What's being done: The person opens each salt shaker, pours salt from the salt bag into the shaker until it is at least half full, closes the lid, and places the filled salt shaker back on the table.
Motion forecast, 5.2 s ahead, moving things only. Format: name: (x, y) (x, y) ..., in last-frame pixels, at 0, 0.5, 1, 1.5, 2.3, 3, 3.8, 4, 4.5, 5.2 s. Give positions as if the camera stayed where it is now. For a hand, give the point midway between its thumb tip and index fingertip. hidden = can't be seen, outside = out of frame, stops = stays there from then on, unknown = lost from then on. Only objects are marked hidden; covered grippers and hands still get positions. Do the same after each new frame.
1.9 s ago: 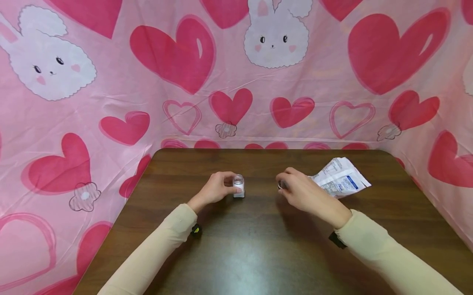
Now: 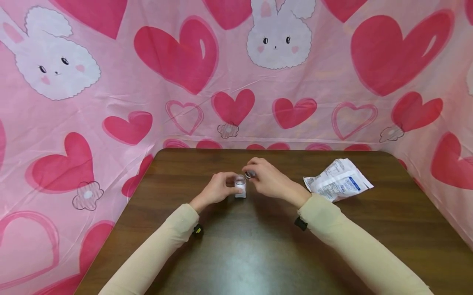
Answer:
round metal shaker lid: (251, 175) (241, 175) stops
right hand: (246, 177) (239, 179) (236, 181) stops

